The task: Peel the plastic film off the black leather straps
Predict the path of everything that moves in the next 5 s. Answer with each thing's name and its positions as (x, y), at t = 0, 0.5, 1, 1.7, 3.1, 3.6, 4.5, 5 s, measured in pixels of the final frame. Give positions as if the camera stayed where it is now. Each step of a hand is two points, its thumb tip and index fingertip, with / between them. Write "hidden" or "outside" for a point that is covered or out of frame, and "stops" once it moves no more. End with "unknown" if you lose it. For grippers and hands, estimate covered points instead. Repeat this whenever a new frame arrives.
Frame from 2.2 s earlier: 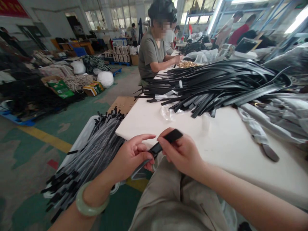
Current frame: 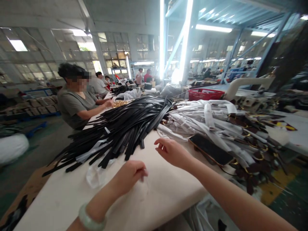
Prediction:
clear plastic film sleeve: hidden hidden (99, 205) (118, 169) (128, 176) (124, 182) (119, 193) (117, 196)
black leather strap: hidden hidden hidden hidden (135, 134) (143, 136) (141, 144) (140, 148)
right hand: (158, 149)/(155, 146) outside/(97, 211) (117, 170)/(115, 171) (130, 148)/(134, 155) (130, 155)/(133, 161) (132, 153)/(133, 160) (137, 142)/(138, 146) (132, 153)/(134, 159)

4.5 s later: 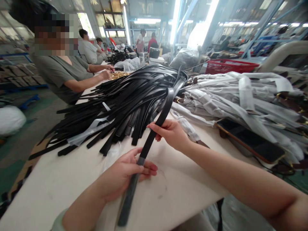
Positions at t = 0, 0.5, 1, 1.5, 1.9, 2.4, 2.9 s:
clear plastic film sleeve: (129, 199) (126, 202) (124, 211) outside outside (117, 225) (116, 224)
black leather strap: (156, 128) (155, 134) (151, 142) (143, 161) (145, 161) (135, 181) (122, 210)
left hand: (149, 165)/(149, 152) (148, 159)/(148, 167) (149, 161)/(150, 164) (145, 161)/(146, 164) (145, 160)/(147, 165) (144, 155)/(147, 164) (144, 155)/(145, 163)
right hand: (150, 125)/(150, 130) (145, 142)/(146, 148) (142, 142)/(134, 146) (143, 147)/(136, 145) (143, 157)/(140, 153) (146, 150)/(145, 147) (140, 152)/(147, 155)

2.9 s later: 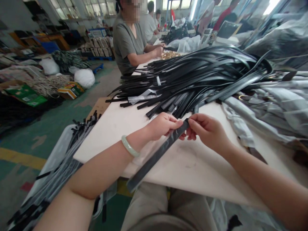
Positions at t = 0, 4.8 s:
left hand: (190, 124)/(185, 133) (163, 123)/(151, 129)
right hand: (186, 122)/(188, 128) (220, 80)/(217, 77)

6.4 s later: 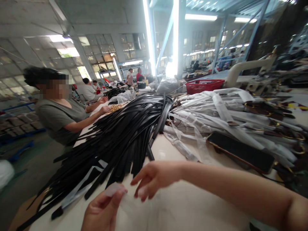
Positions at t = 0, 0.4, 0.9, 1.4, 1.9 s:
clear plastic film sleeve: (117, 192) (124, 204) (125, 213) (149, 230) (148, 230)
black leather strap: hidden (165, 112) (164, 113) (158, 153) (158, 148)
left hand: (124, 190)/(122, 189) (131, 196)/(125, 202) (133, 196)/(121, 209) (155, 224)/(148, 220) (151, 208)/(151, 219)
right hand: (136, 187)/(134, 186) (157, 126)/(160, 126) (158, 123)/(160, 124) (148, 189)/(150, 184) (148, 190)/(153, 187)

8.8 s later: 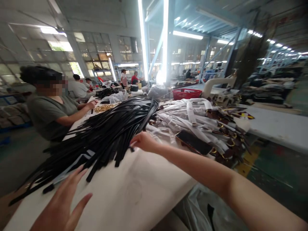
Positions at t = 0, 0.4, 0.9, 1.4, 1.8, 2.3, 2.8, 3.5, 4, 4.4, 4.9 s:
clear plastic film sleeve: hidden (116, 184) (107, 177) (107, 186) (116, 183) (117, 179) (117, 188) (115, 194) (114, 197) (116, 198) (117, 197)
black leather strap: hidden hidden hidden (146, 117) (135, 131) (141, 134) (137, 139) (133, 148) (130, 154) (127, 159) (123, 164)
left hand: (93, 185)/(91, 166) (119, 160)/(119, 163) (112, 160)/(108, 166) (118, 166)/(115, 162) (122, 171)/(119, 165) (122, 169)/(118, 165) (123, 170)/(120, 166) (126, 172)/(122, 166) (126, 169)/(121, 164) (126, 169)/(121, 163) (125, 168)/(120, 162)
right hand: (126, 151)/(125, 150) (111, 172)/(114, 166) (116, 167)/(122, 171) (136, 127)/(137, 128) (125, 148)/(132, 153) (124, 154)/(128, 161) (123, 169)/(126, 172) (128, 145)/(126, 152) (128, 144)/(126, 151) (126, 148)/(124, 154) (123, 154)/(131, 156)

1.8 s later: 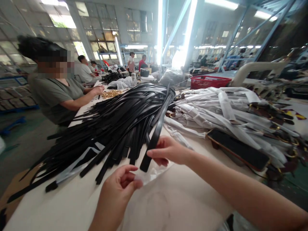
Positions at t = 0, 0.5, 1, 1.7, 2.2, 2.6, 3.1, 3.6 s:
clear plastic film sleeve: (135, 196) (136, 191) (137, 205) (138, 218) (136, 223) (138, 223) (140, 221) (139, 225)
black leather strap: (160, 125) (168, 131) (159, 135) (156, 149) (153, 157) (149, 164) (145, 171) (144, 186)
left hand: (143, 179)/(137, 169) (142, 177)/(134, 168) (143, 178)/(138, 169) (150, 184)/(141, 171) (149, 180)/(139, 168) (149, 179)/(138, 166) stops
right hand: (147, 148)/(156, 155) (148, 159)/(151, 167) (146, 180)/(149, 182) (150, 145)/(146, 153) (150, 144)/(146, 152) (148, 150)/(145, 157) (146, 158)/(154, 160) (140, 171)/(145, 173)

